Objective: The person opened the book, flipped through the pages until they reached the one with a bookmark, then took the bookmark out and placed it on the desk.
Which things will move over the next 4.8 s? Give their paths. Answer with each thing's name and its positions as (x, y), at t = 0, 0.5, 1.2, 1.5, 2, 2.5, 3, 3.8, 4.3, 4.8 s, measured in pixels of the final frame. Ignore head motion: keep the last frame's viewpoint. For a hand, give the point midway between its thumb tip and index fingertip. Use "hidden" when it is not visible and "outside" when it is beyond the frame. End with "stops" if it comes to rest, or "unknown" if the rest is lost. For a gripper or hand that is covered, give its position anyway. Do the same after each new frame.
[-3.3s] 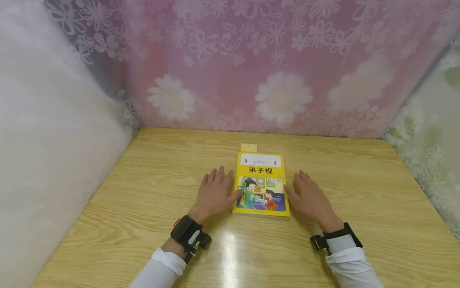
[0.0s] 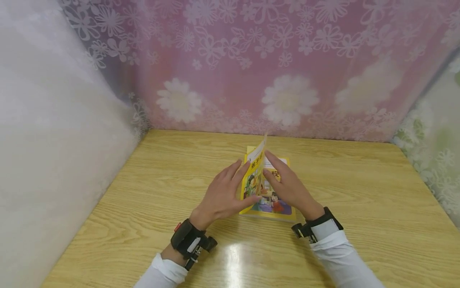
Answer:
yellow illustrated Chinese book: (263, 185) (261, 185) (252, 183) (249, 183) stops
left hand: (256, 180) (248, 174) (222, 180) (220, 183) (227, 187) (230, 191) (236, 192) (237, 190) (237, 192) (238, 196)

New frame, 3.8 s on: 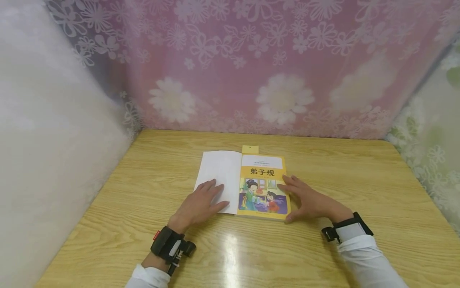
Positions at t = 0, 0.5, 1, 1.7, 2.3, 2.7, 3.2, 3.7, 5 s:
left hand: (228, 194) (227, 196) (228, 199) (248, 202) (244, 193) (234, 184) (217, 185) (223, 189) (223, 199)
right hand: (285, 201) (282, 199) (281, 197) (277, 189) (279, 187) (282, 184) (280, 189) (280, 193) (282, 199)

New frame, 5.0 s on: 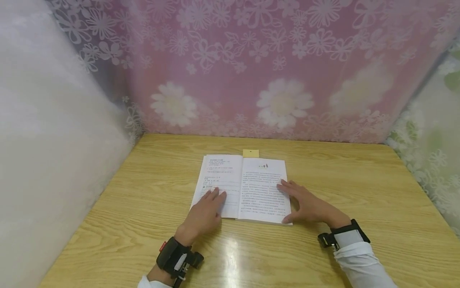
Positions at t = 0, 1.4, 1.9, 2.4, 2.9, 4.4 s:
left hand: (224, 202) (241, 204) (238, 203) (234, 203) (223, 191) (229, 199)
right hand: (283, 202) (280, 193) (287, 179) (290, 182) (291, 187) (285, 204)

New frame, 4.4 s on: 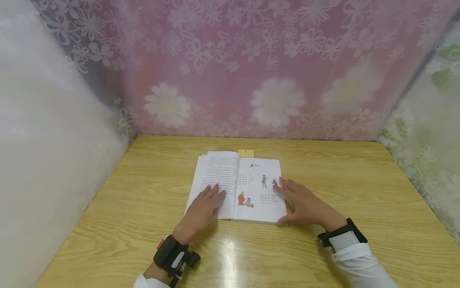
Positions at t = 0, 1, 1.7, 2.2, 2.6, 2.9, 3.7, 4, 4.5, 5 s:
left hand: (224, 200) (226, 200) (245, 202) (241, 200) (234, 194) (226, 187) (210, 180) (216, 189) (223, 193) (225, 199)
right hand: (279, 203) (278, 202) (277, 196) (277, 194) (281, 193) (280, 197) (280, 199) (279, 200) stops

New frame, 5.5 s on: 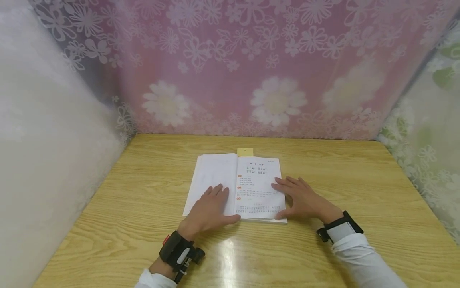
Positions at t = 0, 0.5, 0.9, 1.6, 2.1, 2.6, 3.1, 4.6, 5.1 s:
left hand: (237, 202) (244, 203) (241, 197) (223, 187) (217, 186) (222, 191) (227, 195) (245, 206) (239, 203)
right hand: (277, 199) (274, 192) (272, 187) (278, 192) (280, 197) (280, 200) (279, 200) (275, 194) (272, 189)

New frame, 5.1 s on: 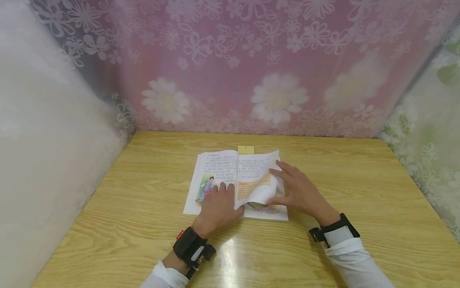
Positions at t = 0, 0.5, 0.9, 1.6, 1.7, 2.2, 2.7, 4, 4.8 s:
left hand: (240, 201) (228, 184) (216, 186) (223, 190) (225, 192) (239, 200) (238, 197) (214, 186) (226, 193)
right hand: (272, 187) (274, 190) (277, 195) (276, 198) (277, 197) (274, 191) (271, 188) unknown

